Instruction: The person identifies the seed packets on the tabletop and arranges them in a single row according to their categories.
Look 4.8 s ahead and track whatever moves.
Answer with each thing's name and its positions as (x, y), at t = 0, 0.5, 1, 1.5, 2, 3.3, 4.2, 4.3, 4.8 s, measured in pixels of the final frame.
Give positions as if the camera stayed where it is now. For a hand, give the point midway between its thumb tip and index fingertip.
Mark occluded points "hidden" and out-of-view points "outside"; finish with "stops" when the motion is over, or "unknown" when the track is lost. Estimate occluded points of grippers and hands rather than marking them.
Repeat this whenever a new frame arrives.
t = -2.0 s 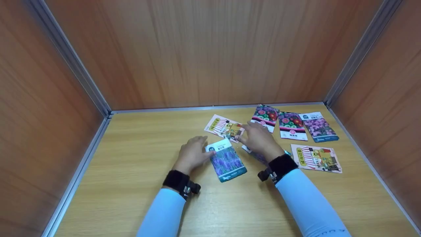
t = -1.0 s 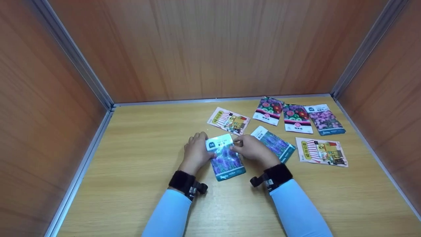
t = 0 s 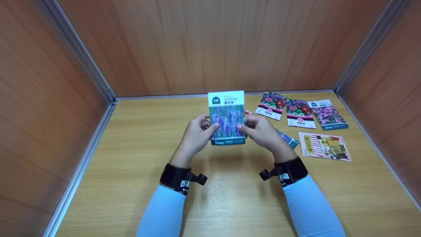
teal lavender seed packet: (227, 118) (228, 113) (229, 113) (218, 114) (185, 131) (175, 137) (161, 137) stops
teal lavender seed packet: (284, 138) (284, 138) (284, 138) (284, 138) (265, 139) (263, 145) (228, 150) (225, 150) (216, 141)
left hand: (214, 121) (215, 123) (213, 123) (202, 120) (170, 132) (176, 145) (183, 139) (195, 141) (211, 154)
right hand: (234, 127) (237, 122) (238, 123) (240, 122) (258, 130) (261, 146) (228, 153) (225, 152) (221, 153)

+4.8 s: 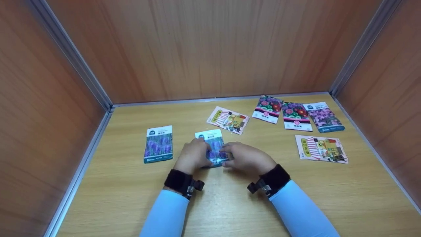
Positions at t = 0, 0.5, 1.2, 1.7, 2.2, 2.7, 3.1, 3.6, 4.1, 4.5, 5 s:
teal lavender seed packet: (212, 147) (200, 141) (190, 139) stops
pink cartoon shop seed packet: (228, 120) (228, 120) (228, 120) (228, 120) (228, 120) (228, 120) (228, 120) (228, 120) (227, 120) (229, 124) (230, 130)
left hand: (209, 159) (196, 153) (180, 144) (175, 143) (187, 146) (184, 145) stops
right hand: (219, 158) (233, 152) (232, 153) (232, 152) (232, 152) (232, 152) (232, 151) (233, 142) (229, 139) (226, 147) (237, 142)

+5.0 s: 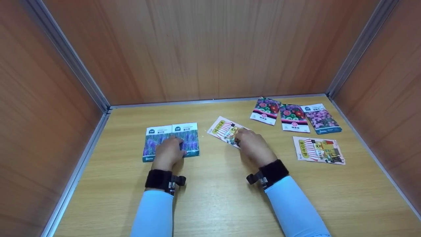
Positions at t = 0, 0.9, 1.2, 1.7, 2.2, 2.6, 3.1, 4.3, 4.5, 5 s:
pink cartoon shop seed packet: (228, 132) (230, 133) (225, 133) (214, 138) stops
pink cartoon shop seed packet: (319, 151) (319, 151) (319, 151) (319, 151) (319, 151) (319, 151) (319, 151) (291, 151) (283, 148) (269, 145)
left hand: (181, 147) (181, 147) (181, 147) (181, 147) (181, 147) (181, 148) (182, 146) (191, 145) stops
right hand: (235, 144) (227, 146) (221, 149) (214, 152) (213, 152) (213, 153) (231, 141) (266, 147) (257, 141) (260, 140)

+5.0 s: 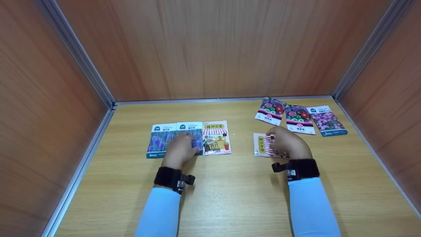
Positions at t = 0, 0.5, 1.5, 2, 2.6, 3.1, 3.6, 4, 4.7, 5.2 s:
pink cartoon shop seed packet: (274, 146) (270, 146) (244, 137) (241, 136) (239, 137) (235, 137) stops
colorful zinnia seed packet: (270, 111) (270, 111) (270, 111) (270, 111) (270, 111) (270, 111) (270, 111) (271, 111) (265, 119) (266, 128)
left hand: (195, 144) (198, 144) (208, 147) (208, 148) stops
right hand: (265, 141) (265, 147) (246, 140) (242, 145) (240, 145) (236, 145) (237, 142) (255, 129) (257, 139) (257, 140)

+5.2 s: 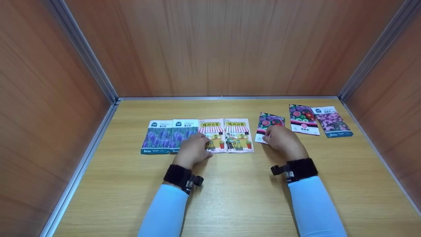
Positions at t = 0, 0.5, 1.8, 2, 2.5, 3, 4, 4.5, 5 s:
colorful zinnia seed packet: (270, 128) (270, 128) (264, 134) stops
colorful zinnia seed packet: (304, 120) (304, 120) (304, 120) (304, 120) (304, 120) (304, 119) (296, 131) (292, 132) (289, 133)
right hand: (261, 139) (263, 131) (257, 142) (256, 141) (272, 130) (293, 130) (292, 137) (288, 138) (287, 138)

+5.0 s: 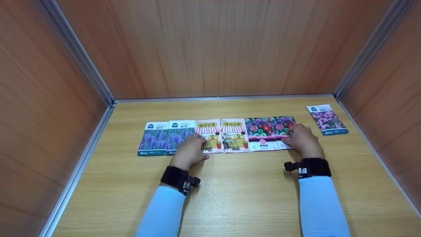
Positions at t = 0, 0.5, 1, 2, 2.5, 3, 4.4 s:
teal pink-flower seed packet: (328, 120) (328, 120) (328, 120) (327, 122) (319, 127) (315, 131) (312, 131)
right hand: (283, 137) (282, 138) (288, 130) (324, 140) (318, 141) (314, 143) (309, 142)

